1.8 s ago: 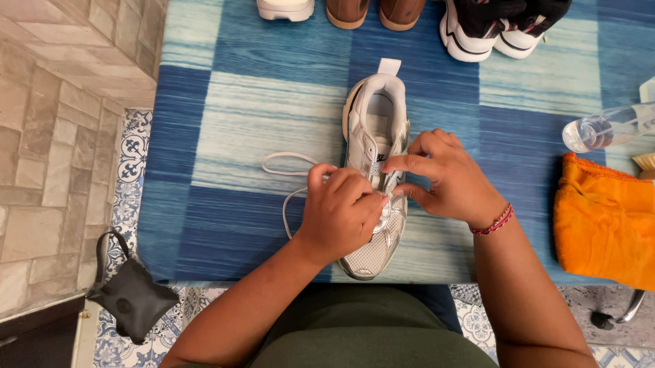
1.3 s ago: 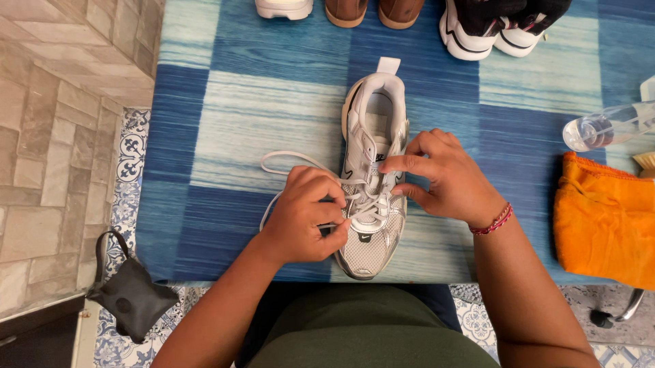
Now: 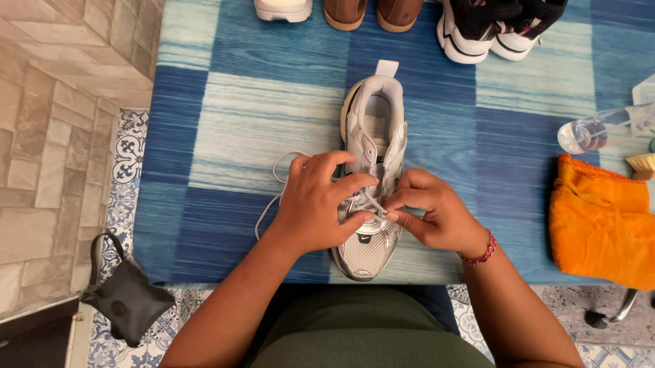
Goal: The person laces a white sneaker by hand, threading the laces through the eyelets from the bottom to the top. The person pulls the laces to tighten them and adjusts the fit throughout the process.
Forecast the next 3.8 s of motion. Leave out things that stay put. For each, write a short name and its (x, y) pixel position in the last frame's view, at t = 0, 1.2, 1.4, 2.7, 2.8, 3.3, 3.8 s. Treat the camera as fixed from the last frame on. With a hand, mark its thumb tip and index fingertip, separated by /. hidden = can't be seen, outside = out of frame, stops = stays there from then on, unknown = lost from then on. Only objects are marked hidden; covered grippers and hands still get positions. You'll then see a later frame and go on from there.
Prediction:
left hand: (367, 215)/(371, 180) (361, 213)/(372, 180) (364, 214)/(372, 180) (368, 211)/(349, 160) stops
right hand: (386, 213)/(384, 214) (370, 213)/(376, 214) (386, 248)/(397, 249) (363, 214)/(372, 203) (363, 205)/(371, 202) (398, 242)/(403, 243) (368, 206)/(372, 208)

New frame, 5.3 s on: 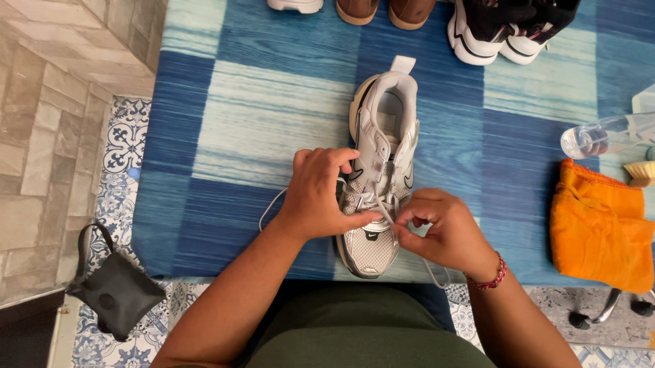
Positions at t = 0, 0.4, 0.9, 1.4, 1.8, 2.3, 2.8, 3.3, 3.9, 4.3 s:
left hand: (375, 217)/(357, 155) (377, 218)/(357, 158) (381, 207)/(381, 195) (381, 196)/(374, 201) (378, 203)/(366, 207) (398, 218)/(372, 206) (388, 197)/(375, 199) (393, 201)/(377, 196) (372, 215)/(361, 219) (364, 220)/(350, 212)
right hand: (395, 230)/(400, 229) (435, 228)/(443, 230) (422, 189)/(423, 181) (408, 185)/(389, 176) (406, 187)/(396, 179) (405, 180)/(391, 179) (406, 183)/(394, 178) (408, 184)/(396, 181) (407, 183)/(399, 183) (419, 187)/(395, 184)

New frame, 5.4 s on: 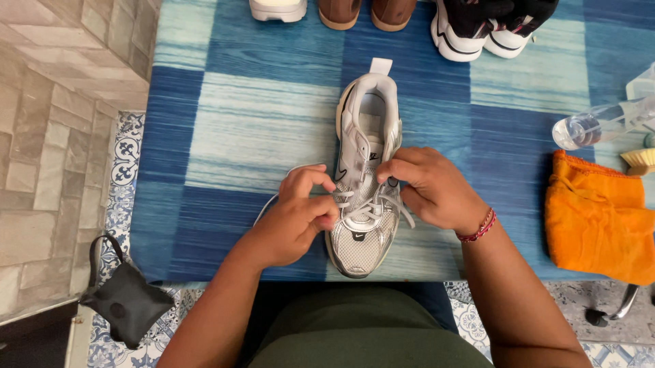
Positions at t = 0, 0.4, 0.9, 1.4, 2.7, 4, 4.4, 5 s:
white shoelace: (360, 205) (337, 207) (383, 202) (373, 208) (381, 201) (354, 203) (346, 203) (339, 199)
left hand: (340, 225)/(325, 222) (289, 223)/(282, 224) (383, 201)/(367, 196) (369, 195)/(357, 199) (378, 196)/(370, 192) (336, 214)/(332, 214) (324, 203)/(317, 212) (289, 173)/(286, 158)
right hand: (406, 186)/(377, 180) (403, 186)/(376, 182) (402, 187)/(380, 181) (407, 185)/(383, 179) (411, 188)/(382, 179) (388, 182)/(380, 180) (386, 177)/(383, 181) (376, 196)/(371, 181)

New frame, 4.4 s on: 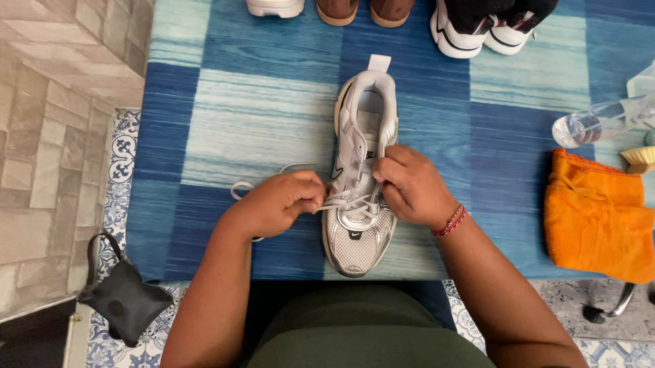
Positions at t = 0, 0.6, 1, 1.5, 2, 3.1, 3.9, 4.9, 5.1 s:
white shoelace: (344, 203) (337, 200) (354, 208) (365, 206) (349, 202) (354, 201) (372, 207) (369, 207) (375, 206)
left hand: (322, 204)/(315, 212) (286, 174)/(283, 158) (359, 225)/(366, 175) (362, 231)/(362, 179) (360, 229)/(361, 179) (362, 231)/(357, 181) stops
right hand: (384, 178)/(381, 182) (374, 197)/(369, 181) (363, 200)/(361, 195) (387, 216)/(387, 221) (354, 211)/(358, 190) (365, 223)/(364, 193) (415, 225)/(419, 227) (389, 208)/(393, 212) (417, 209)/(418, 213)

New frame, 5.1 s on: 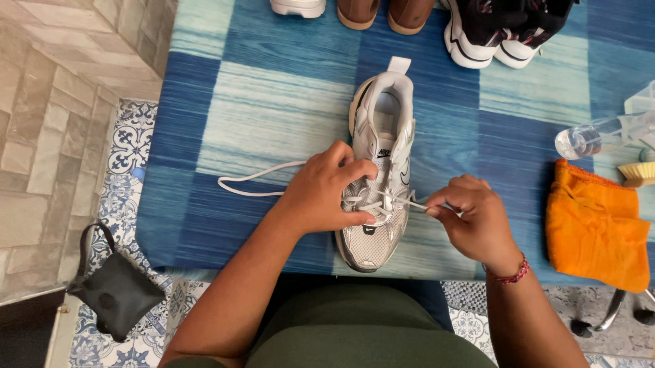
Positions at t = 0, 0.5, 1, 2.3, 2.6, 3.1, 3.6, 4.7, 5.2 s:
white shoelace: (387, 202) (384, 202) (365, 198) (362, 197) (369, 201) (385, 202) (363, 200) stops
right hand: (427, 208)/(429, 212) (418, 211)/(421, 188) (376, 193)/(375, 192) (376, 193)/(374, 189) (392, 196)/(390, 200) (435, 205)/(434, 211) (374, 198)/(374, 188) (372, 196)/(377, 197) (371, 195)/(376, 196)

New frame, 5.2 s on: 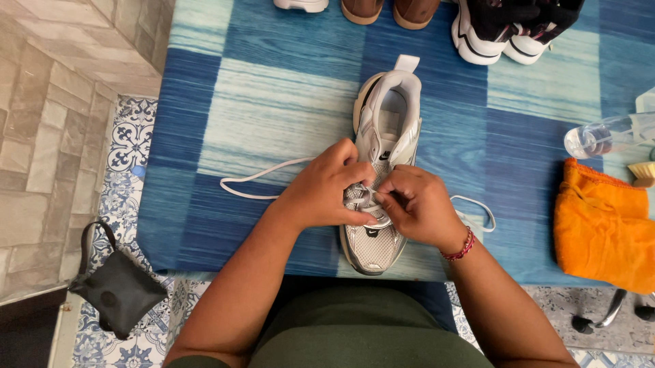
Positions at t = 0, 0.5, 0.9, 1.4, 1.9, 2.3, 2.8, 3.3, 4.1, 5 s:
white shoelace: (368, 197) (364, 198) (363, 198) (369, 199) (388, 203) (400, 205) (388, 211) (383, 208) (394, 211) (365, 211)
left hand: (370, 223)/(367, 184) (371, 206)/(374, 184) (368, 206)/(373, 182) (371, 209)/(373, 179) (375, 211)/(369, 181) (382, 208)/(378, 194) (389, 206)/(378, 209) (378, 204)/(369, 208) (388, 205)/(381, 202) (333, 203)/(328, 215)
right hand: (377, 196)/(383, 198) (370, 192)/(381, 197) (369, 194)/(382, 197) (379, 194)/(388, 200) (410, 190)/(417, 201) (440, 174)/(449, 165) (405, 200)/(389, 192) (409, 198)/(401, 198) (426, 198)/(396, 196) (427, 199)/(396, 200)

